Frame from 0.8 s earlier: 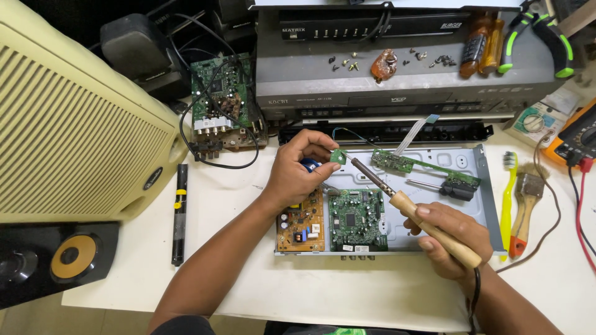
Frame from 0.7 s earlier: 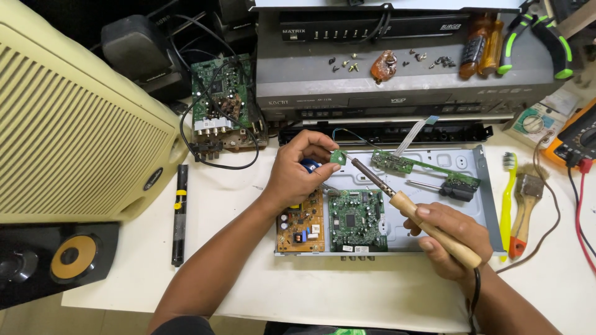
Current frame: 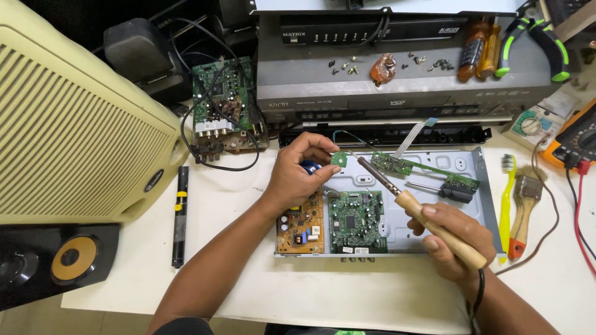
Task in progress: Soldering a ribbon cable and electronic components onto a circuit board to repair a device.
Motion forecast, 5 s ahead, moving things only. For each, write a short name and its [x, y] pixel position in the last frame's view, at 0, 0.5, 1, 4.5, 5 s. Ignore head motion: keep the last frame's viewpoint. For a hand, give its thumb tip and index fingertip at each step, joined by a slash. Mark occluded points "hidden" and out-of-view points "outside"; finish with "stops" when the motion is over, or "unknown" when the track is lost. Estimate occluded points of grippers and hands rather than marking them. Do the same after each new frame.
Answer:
wooden-handled soldering iron: [415, 207] [427, 203] [449, 198] [591, 255] [594, 259]
small green circuit board: [339, 160] [345, 172] [348, 192] [311, 187] [311, 187]
blue solder wire spool: [311, 168] [318, 173] [320, 179] [234, 199] [235, 200]
left hand: [339, 168]/[331, 149] [344, 181]/[342, 164] [351, 201]/[349, 173] [250, 190]/[239, 179] [250, 192]/[240, 182]
right hand: [431, 240]/[428, 212] [443, 235]/[442, 208] [474, 249]/[455, 228] [585, 286]/outside [580, 276]/outside

